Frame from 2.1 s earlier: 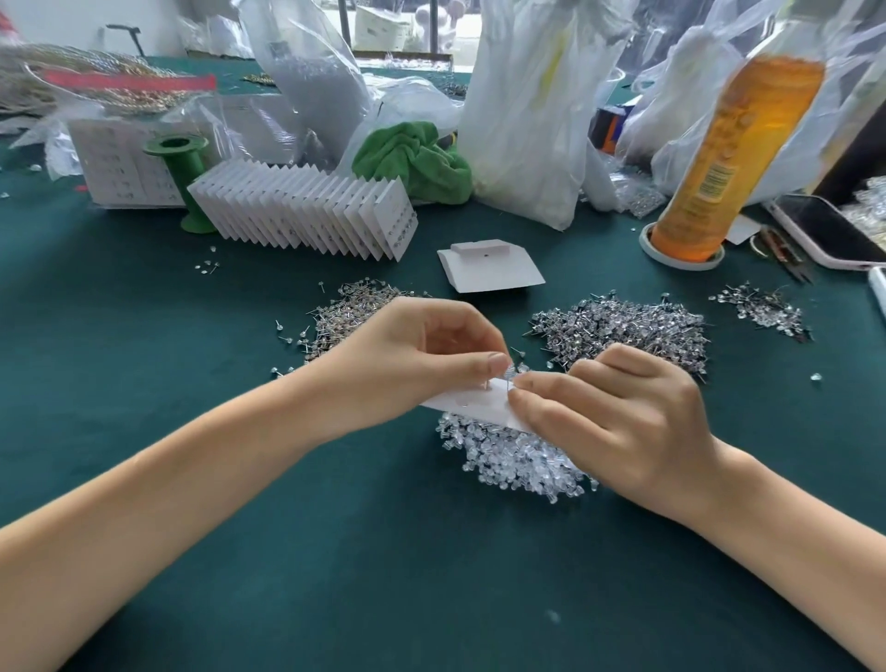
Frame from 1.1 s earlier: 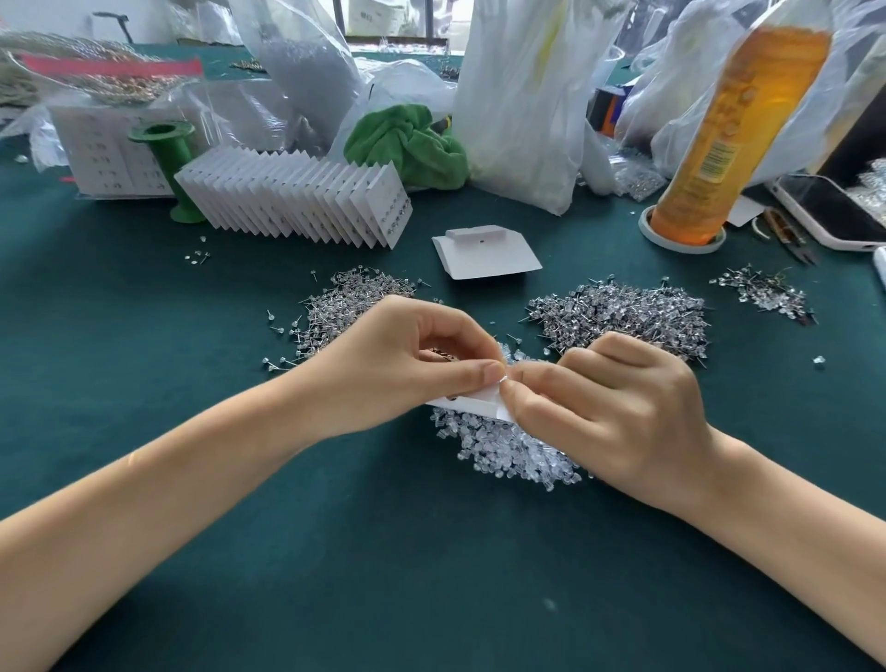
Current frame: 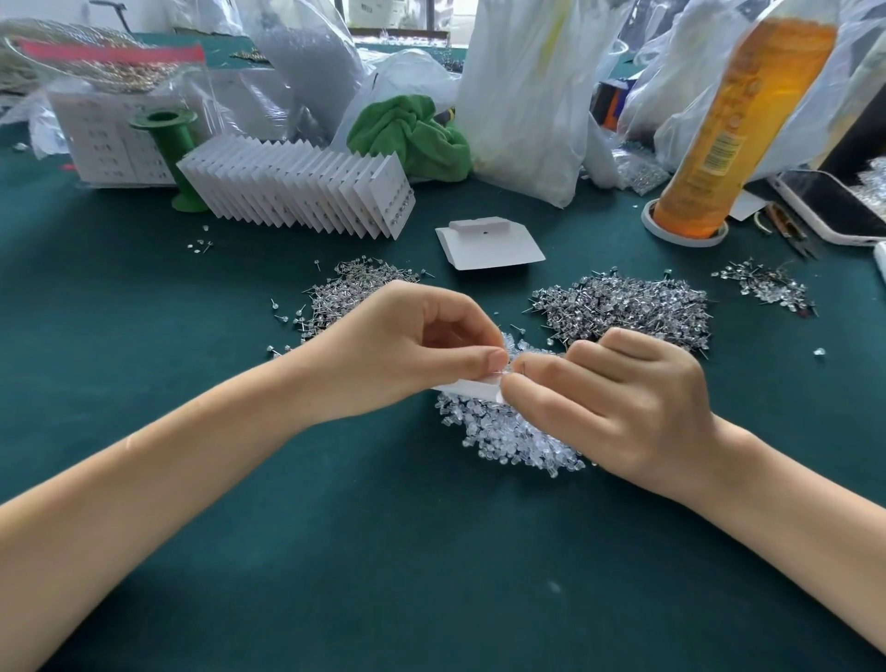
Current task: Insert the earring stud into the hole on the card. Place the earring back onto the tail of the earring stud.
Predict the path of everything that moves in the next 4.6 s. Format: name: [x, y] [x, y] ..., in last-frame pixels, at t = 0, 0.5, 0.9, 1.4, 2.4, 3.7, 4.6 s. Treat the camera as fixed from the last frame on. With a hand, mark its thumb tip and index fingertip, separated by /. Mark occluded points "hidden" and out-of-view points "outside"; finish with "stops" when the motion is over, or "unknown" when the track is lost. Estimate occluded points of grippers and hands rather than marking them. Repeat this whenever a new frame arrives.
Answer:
white earring display card: [475, 389] [474, 398] [479, 332] [550, 271] [516, 305] [455, 397] [454, 400]
left hand: [506, 362]/[508, 362] [503, 370]/[504, 370] [466, 258]/[496, 291] [461, 397]/[462, 386] [439, 322]/[446, 294] [516, 371]/[521, 346] [507, 375]/[518, 351]
right hand: [509, 365]/[514, 369] [511, 371]/[509, 377] [522, 330]/[535, 333] [572, 282]/[598, 275] [558, 317]/[584, 299] [511, 366]/[499, 376] [516, 362]/[492, 371]

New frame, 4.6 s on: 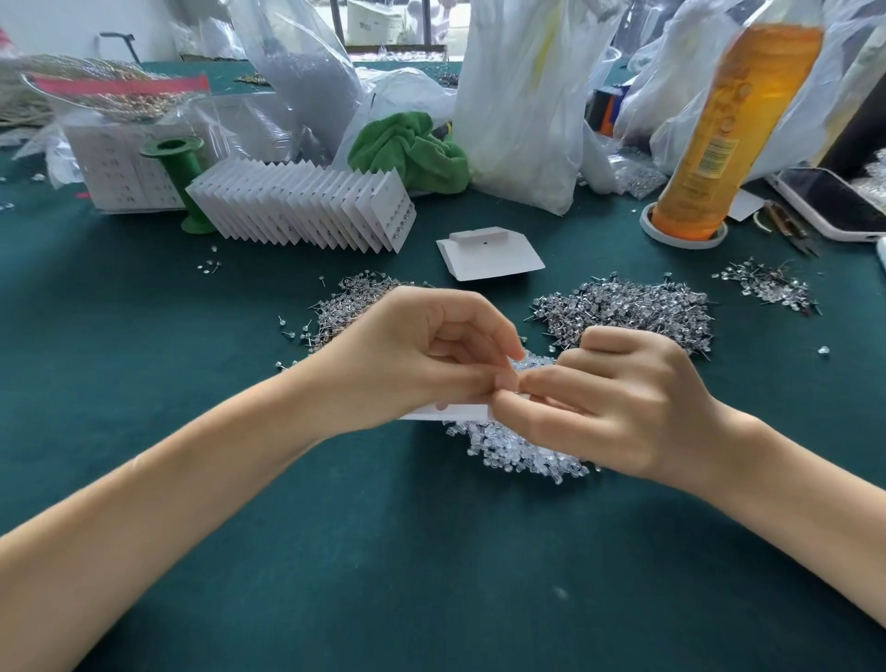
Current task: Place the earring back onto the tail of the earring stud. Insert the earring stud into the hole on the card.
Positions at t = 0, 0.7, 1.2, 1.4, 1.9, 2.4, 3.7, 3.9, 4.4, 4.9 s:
white earring display card: [457, 410] [448, 400] [450, 409] [449, 410] [460, 376] [499, 309] [492, 314] [516, 328] [525, 357] [517, 362]
silver rhinestone earring stud: hidden hidden hidden hidden hidden hidden hidden [592, 289] [497, 359] [491, 371]
left hand: [508, 384]/[517, 360] [502, 368]/[507, 347] [504, 380]/[505, 358] [509, 382]/[505, 359] [507, 326]/[512, 313] [500, 346]/[487, 253] [505, 360]/[485, 264] [530, 375]/[505, 272] [559, 406]/[536, 285] [550, 399]/[529, 288]
right hand: [517, 371]/[493, 381] [498, 376]/[496, 381] [511, 374]/[497, 385] [519, 366]/[497, 385] [518, 341]/[498, 348] [544, 307]/[530, 284] [591, 345]/[593, 340] [590, 298]/[597, 293] [509, 375]/[514, 371] [504, 369]/[499, 373]

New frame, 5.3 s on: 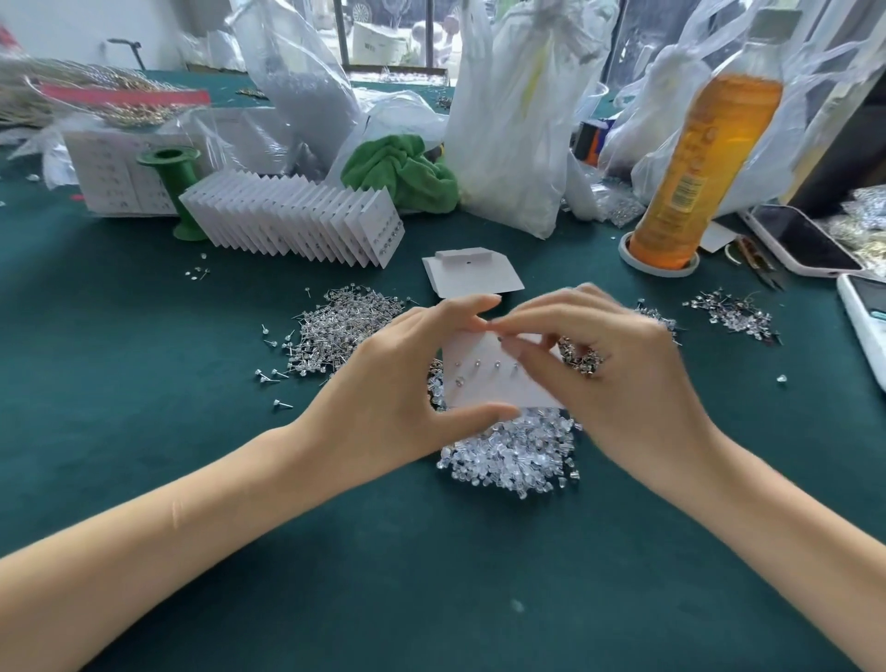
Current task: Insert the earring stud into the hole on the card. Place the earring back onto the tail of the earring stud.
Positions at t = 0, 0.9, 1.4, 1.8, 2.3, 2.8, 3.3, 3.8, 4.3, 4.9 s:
white earring display card: [498, 370] [475, 360] [483, 364] [472, 368] [472, 370] [470, 367] [470, 302] [532, 303] [547, 318] [567, 290]
silver rhinestone earring stud: [460, 381] [435, 369] [442, 374] [449, 381] [451, 382] [446, 376] [431, 320] [486, 325] [498, 348] hidden
silver rhinestone earring stud: hidden hidden [537, 343] [474, 374] [472, 379] [467, 375] [452, 315] hidden hidden hidden
left hand: [520, 418]/[498, 302] [491, 401]/[472, 296] [496, 405]/[481, 299] [510, 407]/[492, 305] [501, 407]/[489, 305] [502, 404]/[485, 298] [495, 337]/[455, 233] [530, 335]/[510, 234] [524, 359]/[520, 261] [449, 312]/[452, 280]
right hand: [504, 347]/[489, 324] [554, 381]/[556, 378] [540, 350]/[545, 343] [485, 379]/[500, 380] [483, 385]/[494, 383] [484, 379]/[478, 369] [475, 370]/[467, 379] [510, 326]/[491, 323] [515, 346]/[491, 326] [519, 338]/[520, 318]

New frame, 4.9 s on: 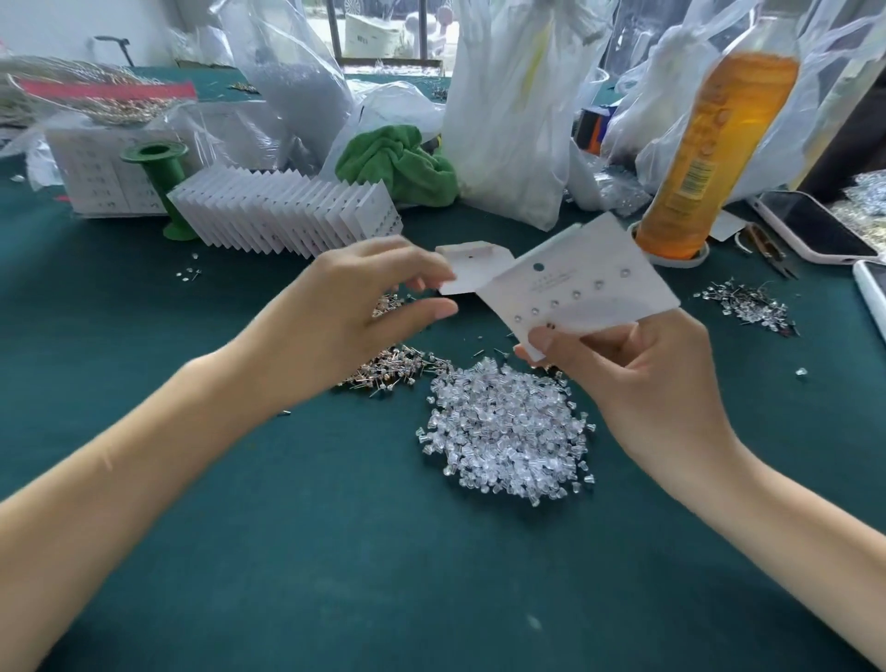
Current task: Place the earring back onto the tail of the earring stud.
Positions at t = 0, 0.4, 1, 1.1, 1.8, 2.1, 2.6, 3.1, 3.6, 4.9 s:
white earring display card: [579, 284] [541, 352] [519, 445] [501, 477] [490, 489] [490, 494] [497, 482] [494, 485] [495, 482] [489, 477]
clear plastic earring back: hidden hidden [438, 362] [451, 349] [483, 392] [487, 398] [488, 391] [490, 391] [491, 400] hidden
left hand: [454, 310]/[456, 276] [430, 394]/[433, 386] [437, 369]/[434, 356] [449, 363]/[449, 350] [487, 403]/[493, 387] [483, 409]/[494, 400] [486, 396]/[499, 388] [493, 398]/[501, 389] [491, 407]/[499, 395] [496, 396]/[497, 375]
right hand: [528, 336]/[529, 316] [526, 351]/[526, 344] [523, 386]/[504, 392] [503, 407]/[494, 412] [498, 413]/[486, 429] [499, 411]/[485, 426] [508, 400]/[490, 417] [511, 393]/[487, 418] [512, 395]/[492, 416] [516, 389]/[491, 408]

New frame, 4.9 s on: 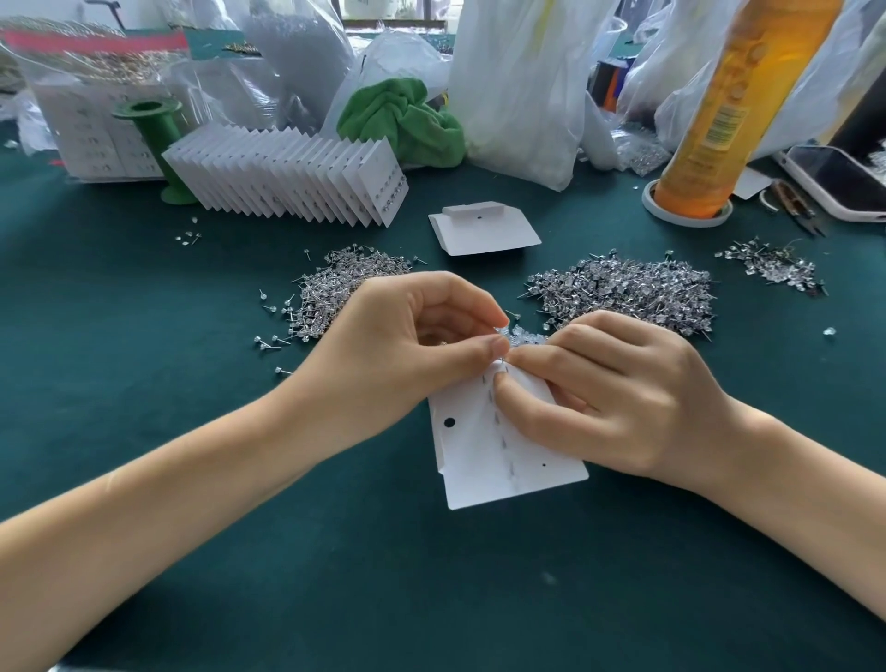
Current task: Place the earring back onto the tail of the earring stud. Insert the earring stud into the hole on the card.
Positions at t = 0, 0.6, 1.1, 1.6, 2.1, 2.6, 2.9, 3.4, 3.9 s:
white earring display card: [501, 436] [502, 433] [505, 425] [589, 259] [572, 297] [570, 299] [522, 379] [507, 397] [502, 400]
clear plastic earring back: hidden hidden hidden hidden hidden [441, 371] [479, 283] [519, 341] [516, 349]
left hand: [509, 354]/[510, 331] [510, 354]/[515, 333] [513, 353]/[517, 331] [436, 362]/[443, 358] [428, 395]/[439, 395] [436, 367]/[445, 368] [470, 284]/[479, 288] [528, 341]/[529, 346] [520, 340]/[520, 343]
right hand: [530, 348]/[503, 367] [535, 344]/[506, 365] [529, 332]/[507, 355] [553, 311]/[540, 279] [542, 333]/[567, 320] [537, 331]/[571, 330] [544, 325]/[553, 344] [537, 337]/[554, 367] [548, 338]/[558, 366]

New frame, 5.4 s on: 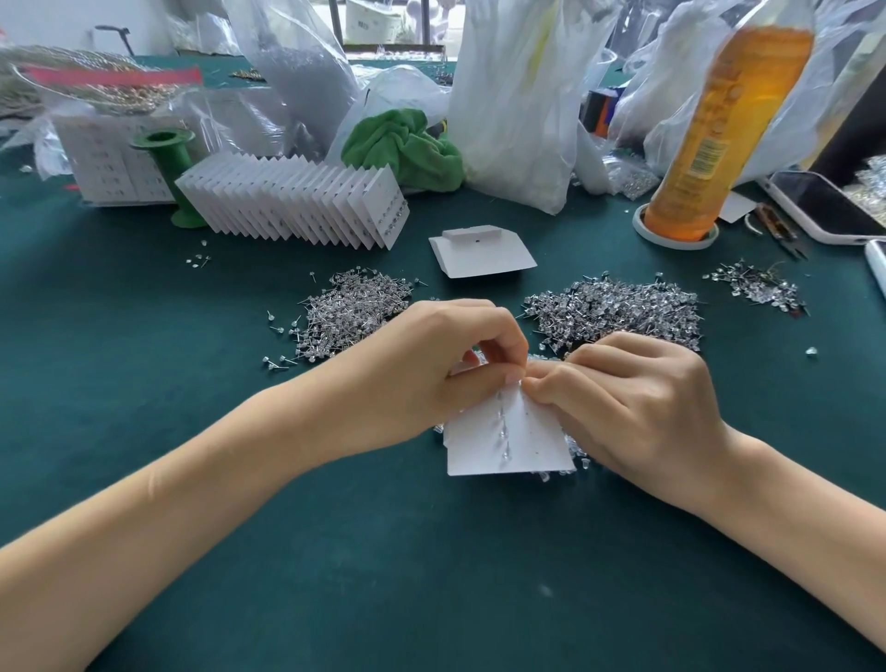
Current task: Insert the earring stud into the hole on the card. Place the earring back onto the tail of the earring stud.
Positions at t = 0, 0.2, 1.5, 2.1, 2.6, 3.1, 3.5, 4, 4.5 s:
white earring display card: [505, 427] [505, 428] [508, 421] [534, 300] [484, 284] [474, 290] [479, 297] [490, 315] [507, 331]
silver rhinestone earring stud: hidden hidden hidden [490, 340] [439, 309] [431, 315] [437, 323] [447, 335] [462, 350]
silver rhinestone earring stud: hidden hidden hidden [510, 333] [459, 304] [450, 310] [455, 317] [466, 330] [482, 346]
left hand: [514, 369]/[521, 370] [516, 370]/[523, 371] [520, 368]/[521, 368] [476, 289]/[486, 263] [486, 328]/[459, 231] [478, 330]/[454, 243] [485, 338]/[463, 256] [496, 356]/[476, 265] [513, 374]/[497, 275]
right hand: [547, 362]/[556, 389] [547, 359]/[556, 388] [549, 347]/[556, 379] [557, 300]/[567, 311] [567, 307]/[576, 307] [574, 336]/[578, 336] [560, 347]/[564, 348] [574, 325]/[581, 331] [564, 326]/[575, 318]

